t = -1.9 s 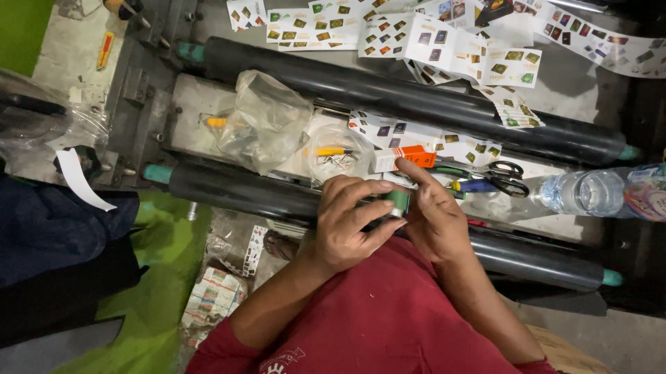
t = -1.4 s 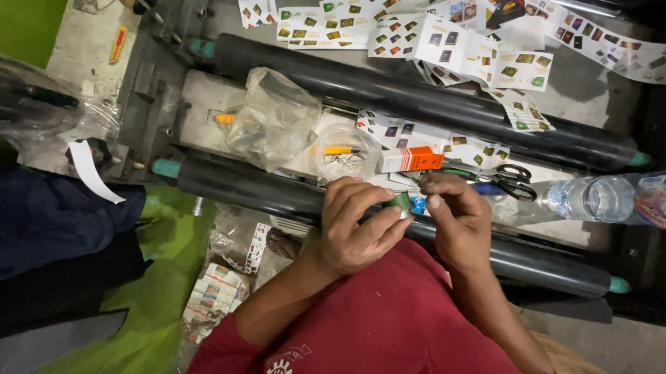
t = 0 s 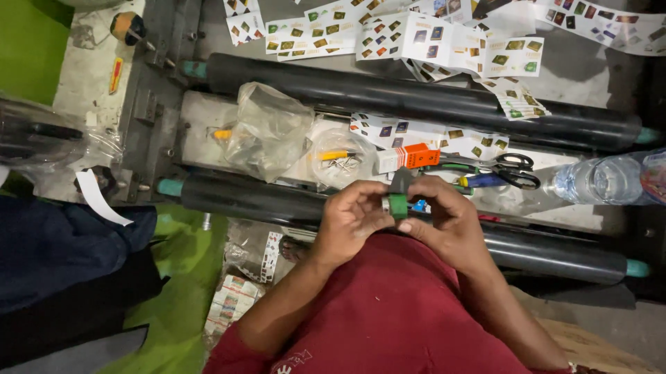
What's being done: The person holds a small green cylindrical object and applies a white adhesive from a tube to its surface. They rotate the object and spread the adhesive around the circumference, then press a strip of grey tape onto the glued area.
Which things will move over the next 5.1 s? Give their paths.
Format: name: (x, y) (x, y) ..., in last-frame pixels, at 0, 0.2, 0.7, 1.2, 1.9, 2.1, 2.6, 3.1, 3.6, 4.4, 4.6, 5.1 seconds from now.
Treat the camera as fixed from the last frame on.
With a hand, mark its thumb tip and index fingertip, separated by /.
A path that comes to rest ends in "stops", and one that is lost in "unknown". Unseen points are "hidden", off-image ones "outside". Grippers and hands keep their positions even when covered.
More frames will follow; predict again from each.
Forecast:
small green and metal cylinder with grey strip: (395, 206) (397, 209) (400, 222) (396, 221) (377, 215) (374, 216) (382, 215) (386, 219) (387, 222) stops
small white glue bottle: (506, 198) (506, 198) (506, 198) (506, 198) (506, 198) (506, 198) (506, 198) (436, 228) (432, 224) stops
left hand: (388, 218)/(384, 190) (394, 234)/(387, 188) (401, 243)/(391, 206) (396, 241)/(383, 203) (377, 230)/(372, 196) (374, 232)/(371, 199) (382, 233)/(376, 202) (387, 239)/(377, 207) stops
right hand: (401, 227)/(408, 194) (405, 230)/(408, 198) (408, 242)/(407, 205) (405, 239)/(415, 195) (516, 211)/(526, 189) (501, 212)/(506, 188) (501, 207)/(507, 192) (446, 241)/(443, 209) (442, 235)/(434, 207) stops

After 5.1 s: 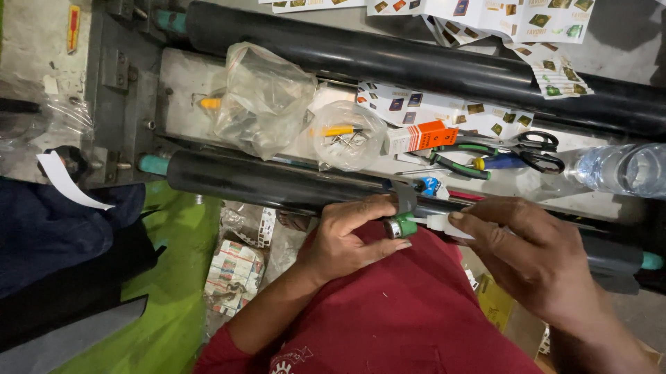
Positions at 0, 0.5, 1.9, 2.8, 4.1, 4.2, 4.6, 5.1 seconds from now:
small white glue bottle: (448, 224) (445, 226) (449, 232) (448, 228) (452, 231) (453, 234) (442, 237) (438, 236)
right hand: (468, 244)/(456, 218) (467, 245)/(452, 217) (469, 247)/(458, 224) (465, 245)/(458, 219) (473, 245)/(463, 221) (472, 246)/(462, 225) (464, 252)/(451, 231) (459, 251)/(445, 230)

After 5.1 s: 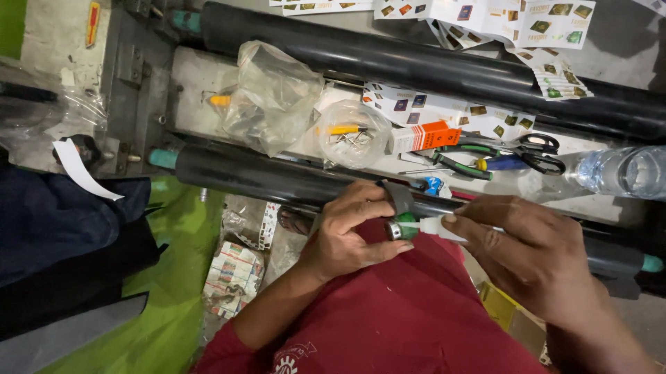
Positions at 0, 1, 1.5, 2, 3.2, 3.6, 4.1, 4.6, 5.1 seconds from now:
small green and metal cylinder with grey strip: (402, 226) (389, 220) (384, 218) (378, 214) (379, 219) (397, 224) (413, 237) stops
small white glue bottle: (443, 228) (582, 178) (543, 188) (509, 186) stops
left hand: (406, 248)/(393, 211) (395, 239)/(381, 207) (390, 232)/(378, 201) (385, 228)/(371, 199) (386, 233)/(371, 201) (402, 241)/(390, 211) (417, 257)/(407, 216) (421, 265)/(409, 222) (421, 258)/(408, 217)
right hand: (464, 241)/(451, 219) (578, 190)/(585, 171) (541, 198)/(551, 188) (501, 193)/(518, 184) (539, 234)/(556, 218) (396, 265)/(414, 205) (407, 263)/(418, 222) (415, 264)/(422, 223) (413, 260)/(420, 220)

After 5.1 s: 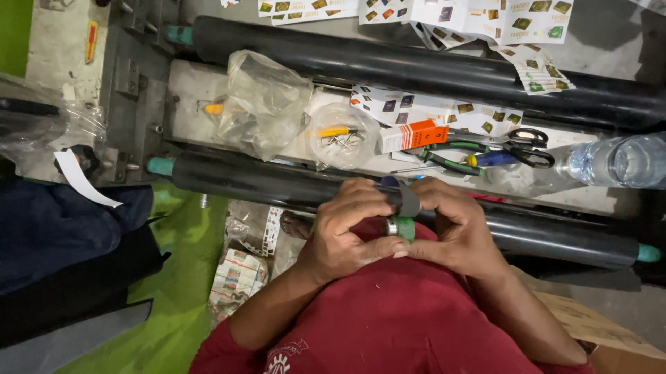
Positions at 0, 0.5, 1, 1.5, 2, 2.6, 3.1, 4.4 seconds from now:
small green and metal cylinder with grey strip: (401, 229) (398, 230) (398, 233) (400, 239) (403, 236) (405, 235) (403, 238) (400, 247)
left hand: (405, 250)/(391, 210) (402, 247)/(387, 211) (401, 248)/(385, 217) (399, 275)/(383, 213) (402, 253)/(393, 217) (395, 265)/(393, 191) (400, 253)/(395, 219) (402, 262)/(397, 228)
right hand: (399, 253)/(404, 214) (395, 256)/(400, 215) (396, 261)/(401, 216) (397, 264)/(403, 225) (398, 262)/(408, 224) (400, 257)/(415, 223) (396, 264)/(408, 225) (427, 221)/(424, 225)

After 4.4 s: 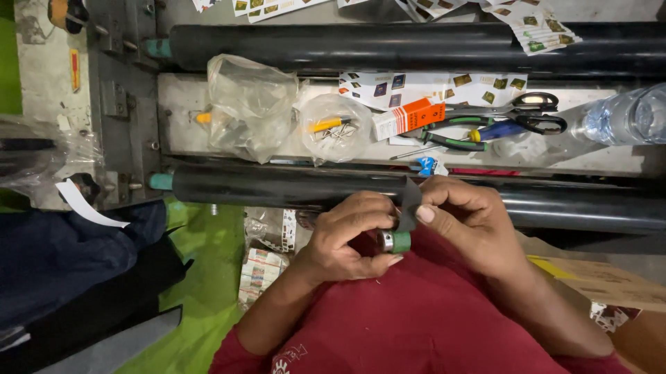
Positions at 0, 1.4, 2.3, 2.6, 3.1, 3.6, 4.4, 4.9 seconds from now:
small green and metal cylinder with grey strip: (395, 241) (379, 203) (375, 217) stops
small white glue bottle: (508, 149) (508, 149) (428, 209) (425, 215) (426, 220) (431, 217) stops
left hand: (399, 256)/(389, 222) (381, 221)/(372, 185) (381, 235)/(361, 198) (381, 240)/(361, 202) (383, 240)/(363, 202) stops
right hand: (421, 211)/(419, 215) (508, 162)/(519, 145) (437, 228)/(438, 198) (437, 233)/(434, 207) (451, 231)/(434, 210) (455, 229)/(441, 206) (459, 222)/(444, 205) (457, 224)/(444, 204)

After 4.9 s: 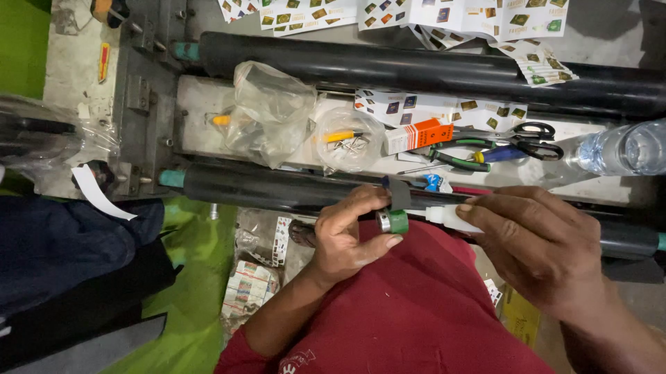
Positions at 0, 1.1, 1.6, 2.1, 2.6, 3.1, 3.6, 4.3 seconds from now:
small white glue bottle: (452, 217) (444, 225) (440, 225) (454, 230) (445, 230) (437, 224) (448, 222) (450, 221)
right hand: (474, 225)/(465, 203) (467, 235)/(458, 212) (468, 235)/(454, 213) (479, 241)/(468, 218) (471, 244)/(458, 219) (465, 235)/(452, 214) (475, 235)/(465, 208) (471, 237)/(462, 213)

